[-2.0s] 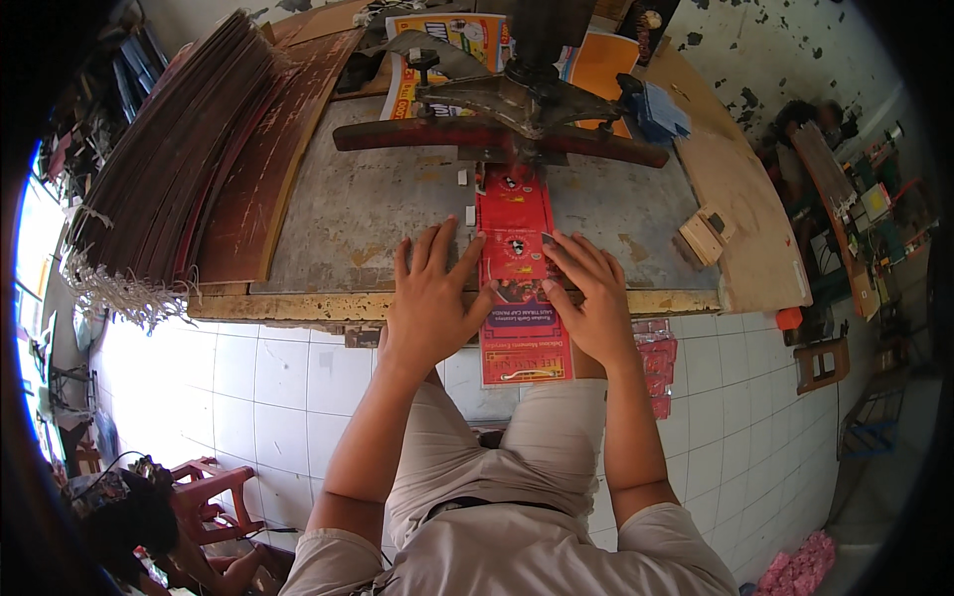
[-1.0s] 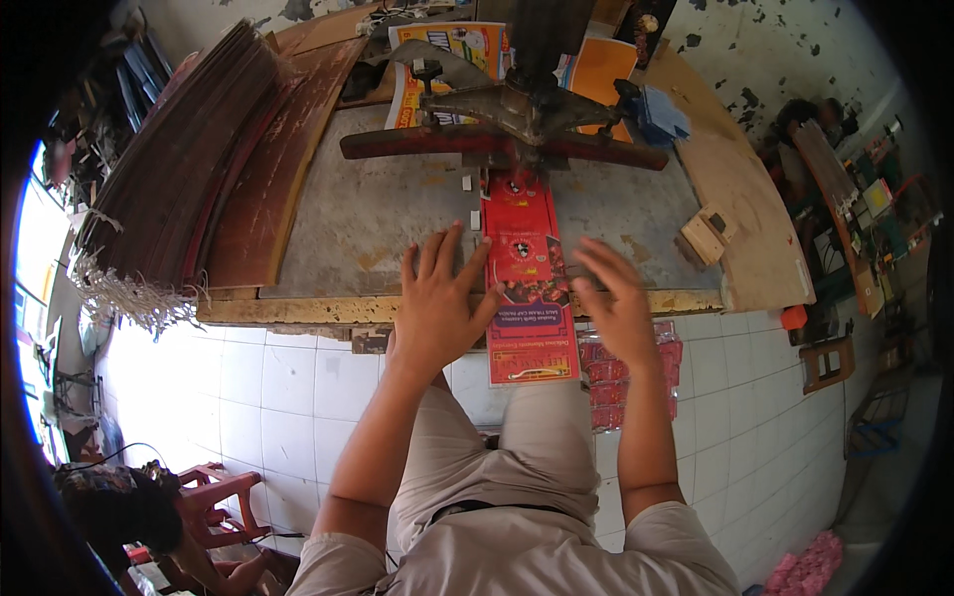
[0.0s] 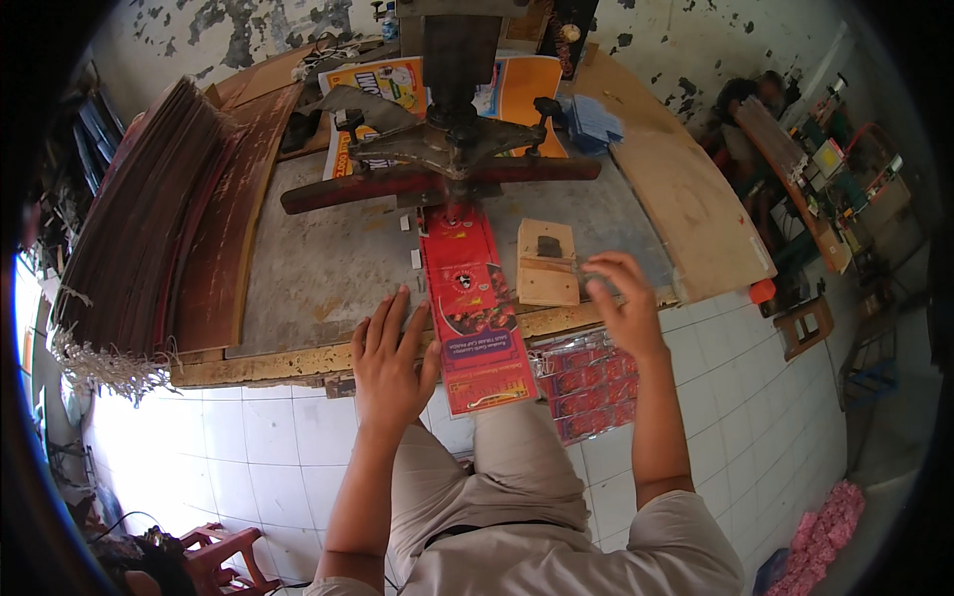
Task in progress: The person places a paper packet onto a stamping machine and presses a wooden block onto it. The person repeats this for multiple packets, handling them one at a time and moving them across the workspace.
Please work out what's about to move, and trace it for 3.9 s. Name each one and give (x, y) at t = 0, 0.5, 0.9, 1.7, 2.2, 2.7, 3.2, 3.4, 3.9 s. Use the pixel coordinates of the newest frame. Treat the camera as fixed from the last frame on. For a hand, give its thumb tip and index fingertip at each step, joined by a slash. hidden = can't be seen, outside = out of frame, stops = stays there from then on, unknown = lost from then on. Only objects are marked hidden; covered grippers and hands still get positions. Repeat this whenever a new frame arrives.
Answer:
wooden block with dark patch: (547, 262) (547, 262) (547, 262) (547, 262) (547, 262) (547, 262) (547, 262) (548, 262) (522, 303)
right hand: (591, 284)/(590, 263) (639, 253)/(642, 240) (650, 248)/(654, 244) (583, 245)/(559, 234) (554, 264)/(547, 221) (554, 263)/(545, 223) (555, 264)/(548, 230) (551, 300)/(550, 269) (540, 362)/(532, 324)

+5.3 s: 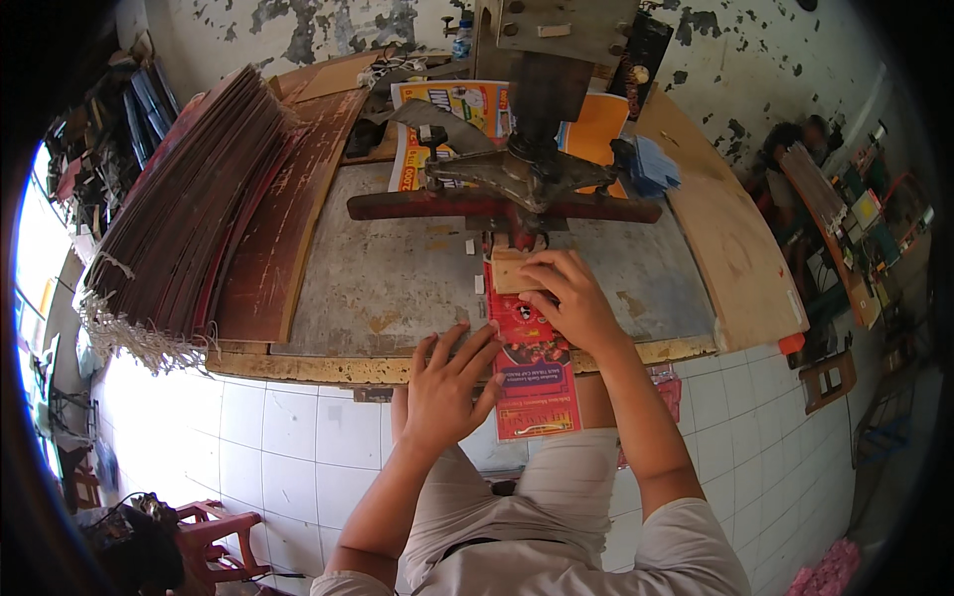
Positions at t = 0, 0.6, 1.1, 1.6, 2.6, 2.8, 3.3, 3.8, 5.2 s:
long red printed packet strip with string loop: (528, 328) (528, 328) (528, 328) (528, 328) (528, 328) (528, 328) (526, 317) (523, 282) (514, 238)
wooden block with dark patch: (519, 268) (520, 267) (555, 340) (732, 285) stops
left hand: (495, 377)/(496, 340) (492, 377)/(496, 339) (472, 394)/(470, 358) (475, 393)/(469, 362) (470, 396)/(468, 364) (470, 398)/(468, 366) (440, 303)/(439, 275) (465, 193)/(464, 177) (450, 219)/(450, 195)
right hand: (524, 299)/(524, 273) (525, 296)/(532, 266) (582, 383)/(590, 351) (731, 302)/(741, 292) (605, 380)/(604, 347) (578, 419)/(579, 375) (526, 442)/(543, 387) (531, 444)/(542, 387) (525, 364)/(529, 315)

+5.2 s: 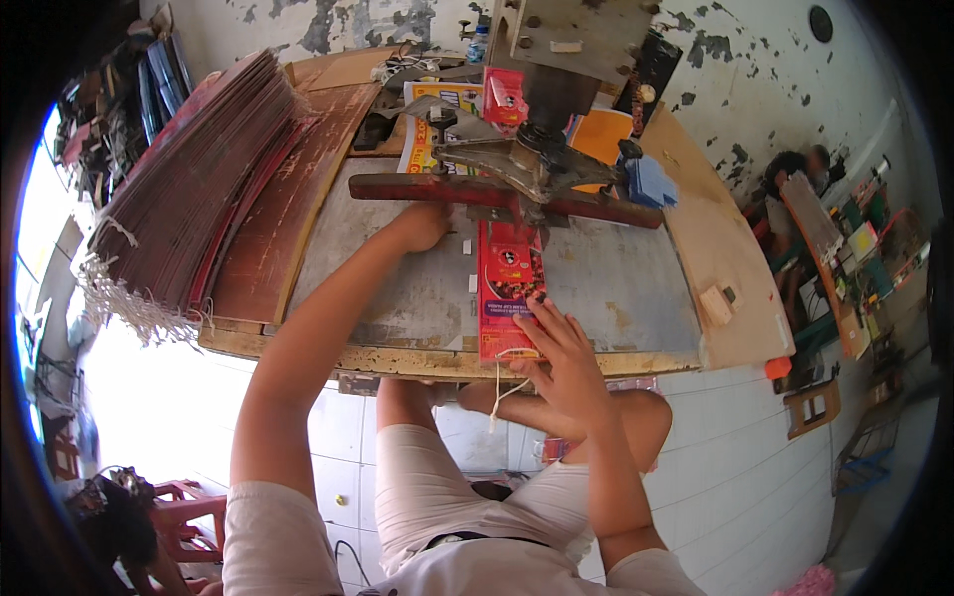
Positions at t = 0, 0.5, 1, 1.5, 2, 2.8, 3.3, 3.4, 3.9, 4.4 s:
wooden block with dark patch: (718, 304) (718, 304) (718, 304) (718, 304) (718, 304) (718, 304) (717, 303) (719, 304) (594, 320) (586, 322)
left hand: (449, 219)/(451, 196) (473, 352)/(470, 303) (481, 355)/(481, 314) (483, 355)/(484, 315) (484, 355)/(485, 315) (480, 353)/(483, 315) (492, 388)/(497, 345) (491, 387)/(498, 346) (483, 384)/(493, 348) (483, 385)/(491, 348)
right hand: (511, 366)/(519, 318) (514, 354)/(519, 310) (511, 355)/(521, 309) (514, 356)/(522, 310) (517, 355)/(523, 310) (510, 356)/(523, 312) (720, 321)/(729, 305) (723, 319)/(730, 304) (611, 367)/(614, 341) (656, 346)/(660, 326)

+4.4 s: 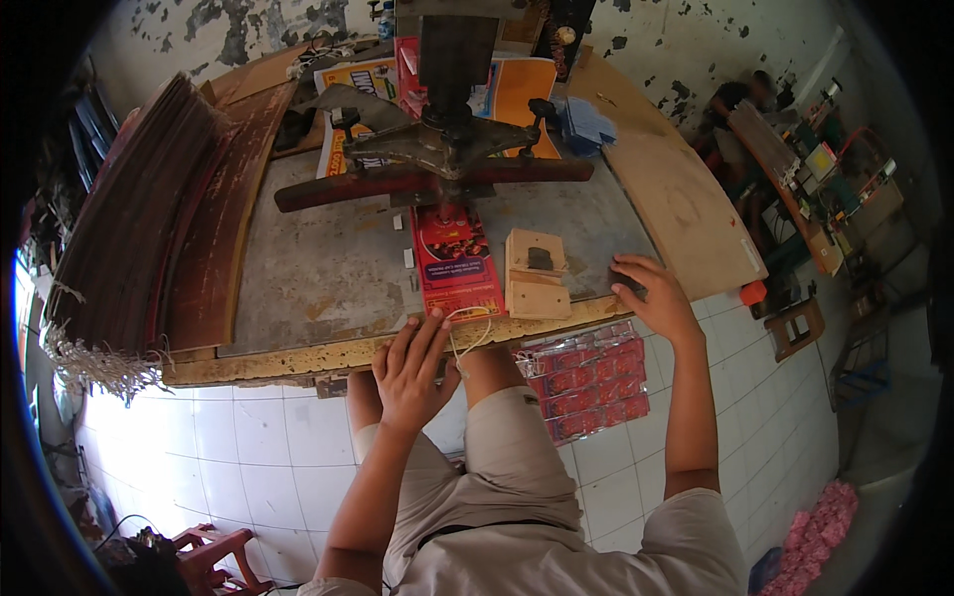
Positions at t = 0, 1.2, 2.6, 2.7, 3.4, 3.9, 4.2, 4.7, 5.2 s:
right hand: (616, 288)/(616, 267) (668, 214)/(662, 204) (560, 251)/(548, 239) (560, 250)/(548, 238) (553, 252)/(533, 210) (539, 280)/(527, 222) (539, 279)/(530, 224) (538, 279)/(532, 234) (564, 290)/(570, 251)

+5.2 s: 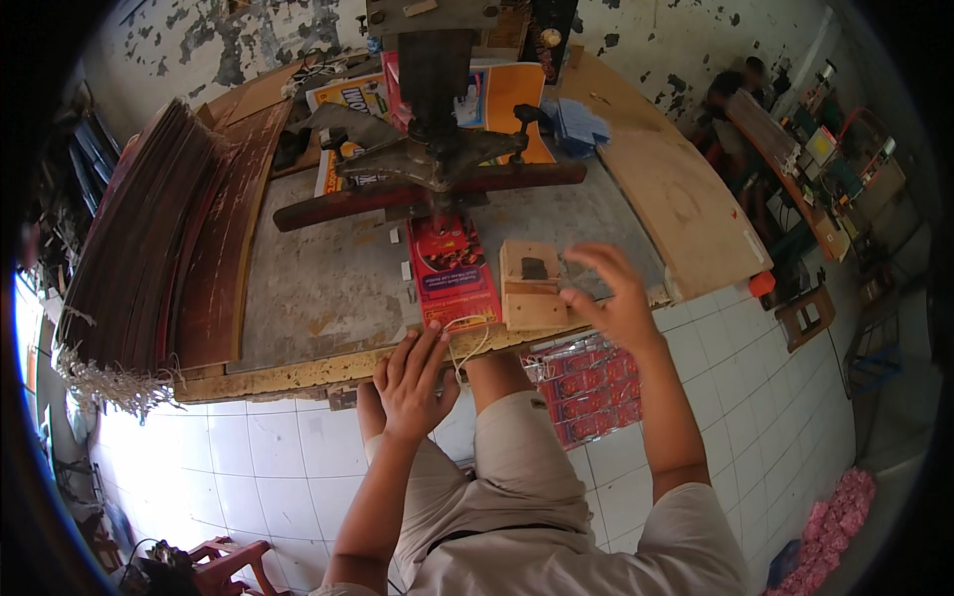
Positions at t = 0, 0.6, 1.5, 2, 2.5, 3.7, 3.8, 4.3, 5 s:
wooden block with dark patch: (532, 285) (541, 282) (443, 240) (444, 245) (442, 245) (677, 237) stops
left hand: (443, 371)/(441, 333) (498, 364)/(482, 314) (499, 363)/(484, 314) (500, 368)/(486, 321) (501, 367)/(487, 320) (424, 382)/(397, 357) stops
right hand: (562, 295)/(566, 255) (554, 338)/(550, 300) (457, 278)/(445, 251) (462, 281)/(449, 256) (459, 279)/(456, 250) (674, 251)/(682, 241) (678, 251)/(686, 241) (569, 334)/(564, 304) (567, 334)/(565, 305)

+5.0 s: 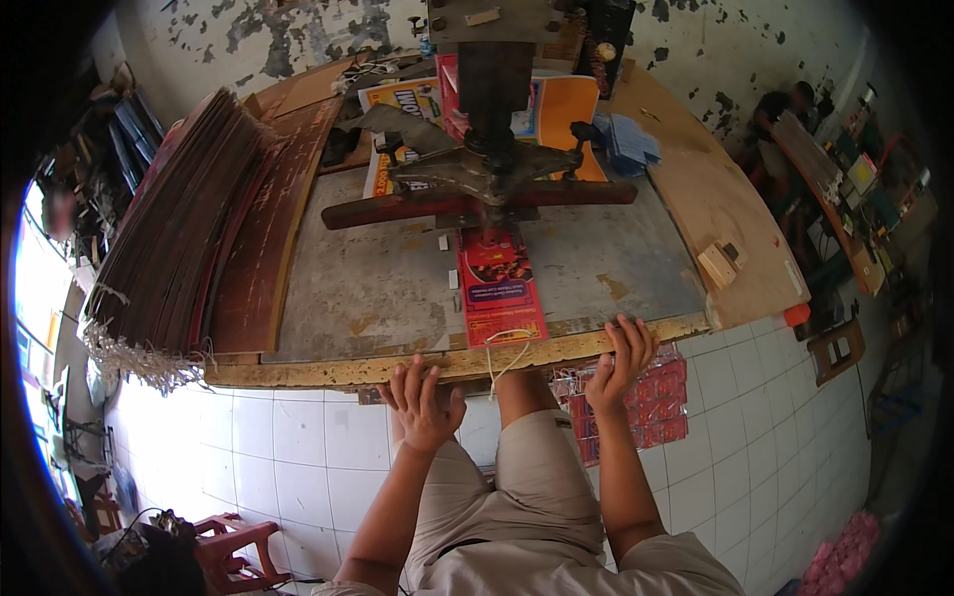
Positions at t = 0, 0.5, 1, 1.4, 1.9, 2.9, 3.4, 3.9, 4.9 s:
long red printed packet strip with string loop: (493, 241) (493, 241) (495, 240) (495, 234) (499, 216) (614, 294) (781, 435) (625, 439) hidden
left hand: (455, 388)/(429, 366) (457, 388)/(433, 367) (457, 391)/(441, 368) (460, 385)/(444, 360) (461, 382)/(446, 355) (459, 380)/(443, 354) (455, 380)/(436, 360) (440, 384)/(422, 362) (89, 312)/(88, 298)
right hand: (605, 355)/(606, 325) (595, 357)/(605, 326) (495, 357)/(502, 311) (493, 351)/(495, 301) (516, 342)/(514, 294) (725, 406)/(713, 376) unknown

